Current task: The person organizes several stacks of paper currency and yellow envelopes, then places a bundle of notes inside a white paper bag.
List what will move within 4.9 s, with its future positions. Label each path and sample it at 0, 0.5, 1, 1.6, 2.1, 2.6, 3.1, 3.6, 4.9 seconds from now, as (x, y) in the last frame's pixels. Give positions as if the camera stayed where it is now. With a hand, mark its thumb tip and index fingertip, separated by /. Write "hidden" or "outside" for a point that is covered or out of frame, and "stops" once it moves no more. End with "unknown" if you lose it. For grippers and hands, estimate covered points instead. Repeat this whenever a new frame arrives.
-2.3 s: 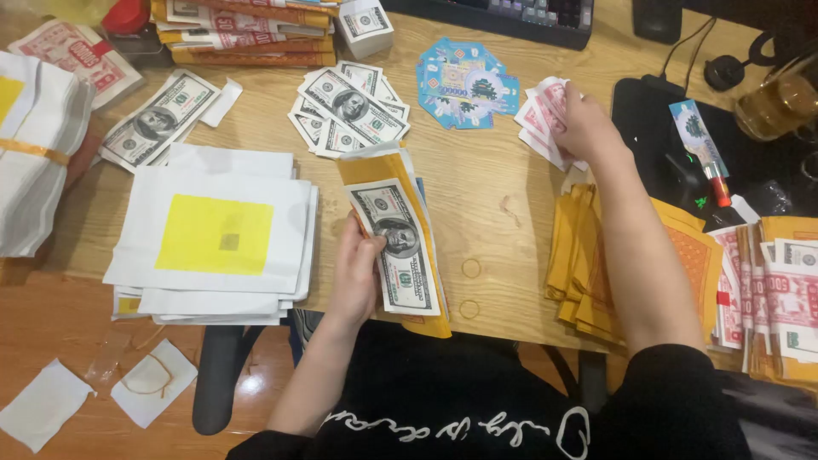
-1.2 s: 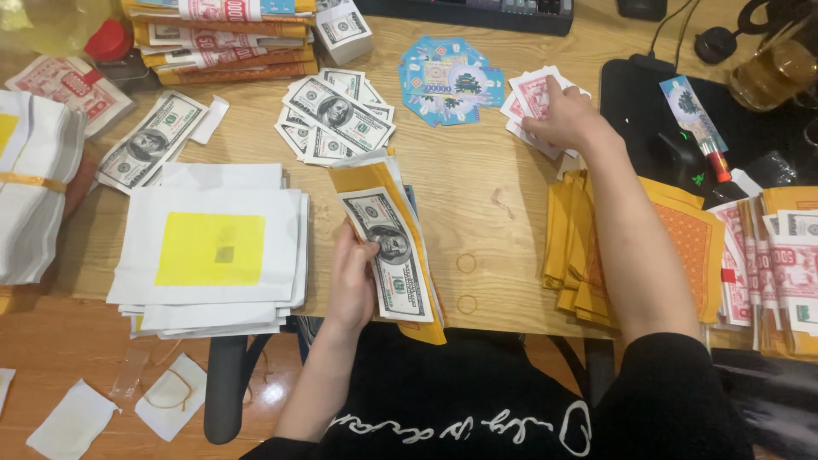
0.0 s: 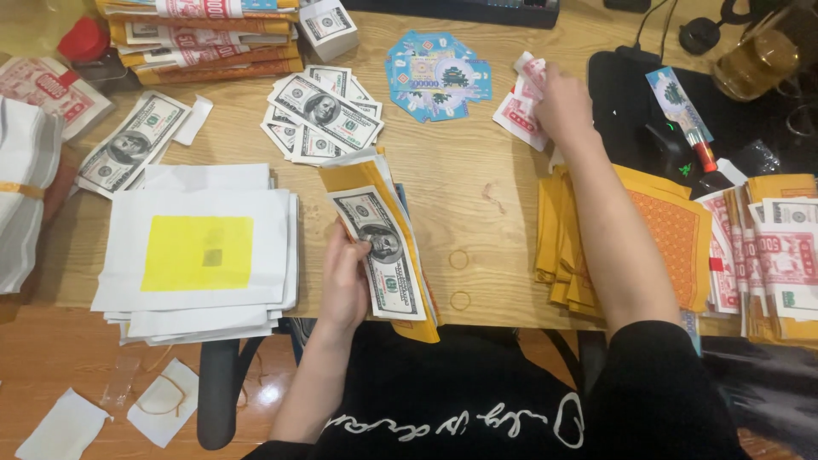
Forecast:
left hand: (366, 246)/(367, 218) (370, 246)/(371, 219) (370, 247)/(372, 219) (369, 244)/(369, 216) (368, 242)/(367, 209) (369, 245)/(370, 211) (373, 243)/(373, 208) (373, 243)/(373, 211) (378, 233)/(348, 193)
right hand: (552, 100)/(549, 81) (520, 108)/(542, 92) (536, 119)/(540, 71) (541, 107)/(542, 73) (543, 118)/(549, 56) (543, 99)/(557, 108) (526, 106)/(543, 111) (536, 122)/(536, 87) (568, 121)/(577, 84)

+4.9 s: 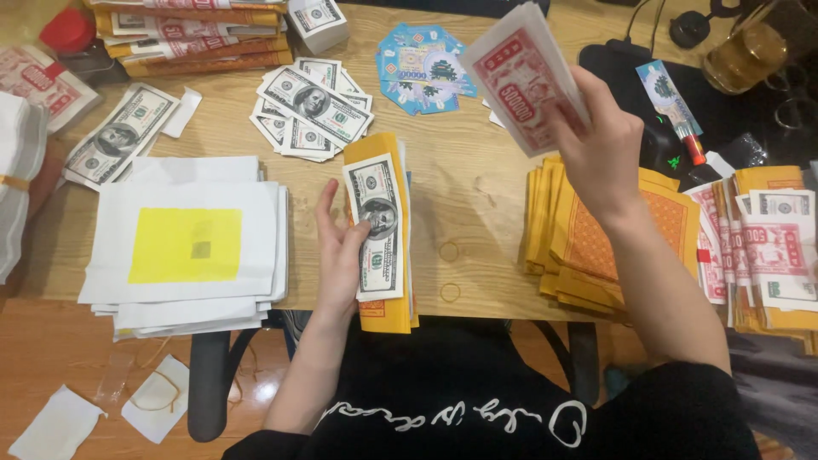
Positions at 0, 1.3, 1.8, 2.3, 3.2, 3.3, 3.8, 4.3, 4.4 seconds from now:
folded yellow paper bundle with dollar bill: (378, 230) (421, 194) (395, 203) (388, 199) (424, 240) (434, 244) (438, 230) (442, 250) (412, 248)
bunch of red 500000 notes: (527, 82) (457, 239) (449, 235) (443, 210) (439, 260) (437, 266) (436, 257) (445, 263) (419, 257)
left hand: (365, 223)/(335, 183) (384, 196)/(396, 182) (389, 216)/(373, 181) (386, 212)/(364, 185) (413, 244)/(399, 206) (422, 250)/(409, 209) (426, 238)/(413, 207) (435, 249)/(414, 216) (410, 240)/(395, 206)
right hand: (552, 108)/(560, 70) (480, 233)/(444, 228) (480, 224)/(477, 205) (408, 317)/(411, 226) (474, 238)/(460, 215) (470, 242)/(450, 206) (441, 242)/(463, 227) (472, 251)/(434, 231) (467, 243)/(447, 226)

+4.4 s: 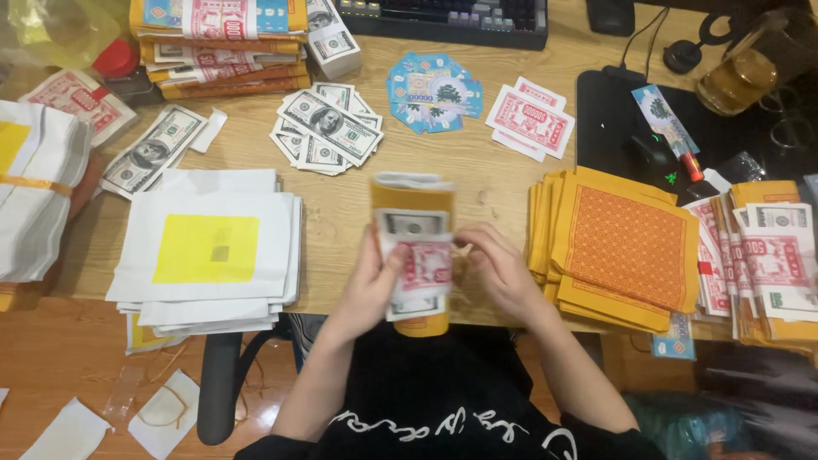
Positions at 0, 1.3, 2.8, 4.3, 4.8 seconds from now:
folded yellow paper bundle with dollar bill: (415, 257) (433, 298) (429, 301) (461, 174) (509, 236)
bunch of red 500000 notes: (422, 266) (433, 313) (428, 320) hidden (504, 206)
yellow rubber band: hidden hidden hidden (499, 203) (448, 230)
left hand: (413, 249)/(400, 218) (424, 277)/(439, 248) (423, 289)/(440, 255) (500, 216)/(494, 231) (454, 288)/(489, 240)
right hand: (468, 253)/(449, 238) (472, 279)/(467, 271) (482, 291)/(462, 295) (487, 183)/(489, 174) (508, 245)/(524, 231)

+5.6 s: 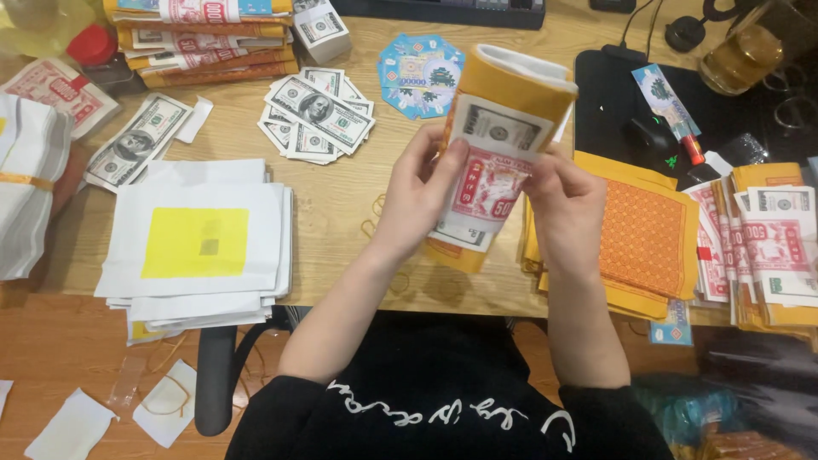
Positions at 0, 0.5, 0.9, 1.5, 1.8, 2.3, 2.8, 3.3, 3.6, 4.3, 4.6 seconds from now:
folded yellow paper bundle with dollar bill: (496, 161) (482, 184) (479, 159) (507, 167) (479, 159) (477, 157) (440, 187) (434, 187) (432, 191) (494, 234) (592, 235)
bunch of red 500000 notes: (487, 187) (479, 200) (472, 186) (493, 195) (476, 182) (481, 178) (457, 207) (452, 207) (448, 209) (497, 233) (589, 228)
yellow rubber band: (469, 204) (482, 200) (472, 185) (475, 184) (476, 183) (480, 179) (457, 208) (453, 211) (451, 212) (497, 234) (586, 228)
left hand: (465, 144)/(470, 132) (455, 145)/(466, 151) (442, 135)/(453, 132) (480, 158)/(479, 127) (439, 140)/(443, 144) (442, 148)/(442, 153) (450, 150)/(447, 151) (429, 134)/(430, 141) (419, 142)/(423, 139) (426, 211)/(424, 199) (469, 243)/(464, 207)
right hand: (532, 159)/(518, 147) (512, 185)/(511, 192) (550, 183)/(535, 154) (493, 162)/(505, 145) (483, 192)/(470, 200) (512, 166)/(493, 192) (451, 207)/(459, 201) (444, 246)/(443, 219) (465, 259)/(459, 230) (576, 256)/(577, 248) (681, 250)/(684, 249)

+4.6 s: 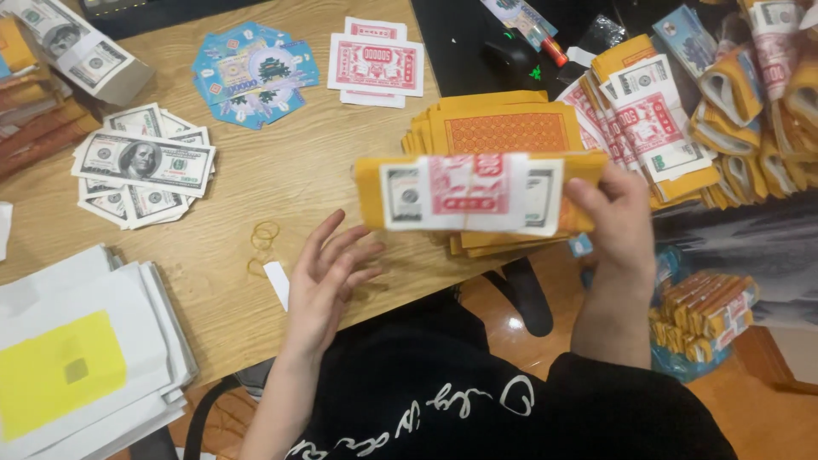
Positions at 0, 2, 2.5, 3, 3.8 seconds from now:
left hand: (350, 259)/(341, 214) (346, 267)/(357, 262) (346, 265)/(355, 259) (305, 280)/(320, 275) outside/(14, 364)

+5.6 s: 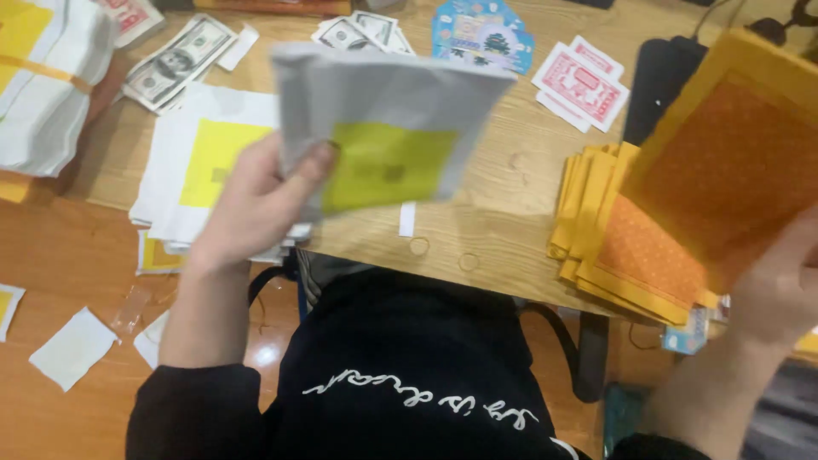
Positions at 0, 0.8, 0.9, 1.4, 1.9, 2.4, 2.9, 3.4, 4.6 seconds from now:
white paper sheets with yellow square: (381, 160) (530, 230) (531, 232) (531, 233) (532, 235) (527, 240) (534, 260) (554, 203) hidden
yellow paper sheets with orange pattern: hidden (601, 184) (605, 185) (603, 182) (603, 170) (576, 189) (552, 227) (580, 122) (467, 240)
left hand: (323, 154)/(325, 170) (497, 192)/(491, 197) (499, 192)/(492, 196) (503, 195)/(497, 200) (506, 198)/(490, 176) (511, 213)/(508, 212) (485, 240)/(482, 217) (473, 192)/(478, 183) (455, 220)/(471, 214)

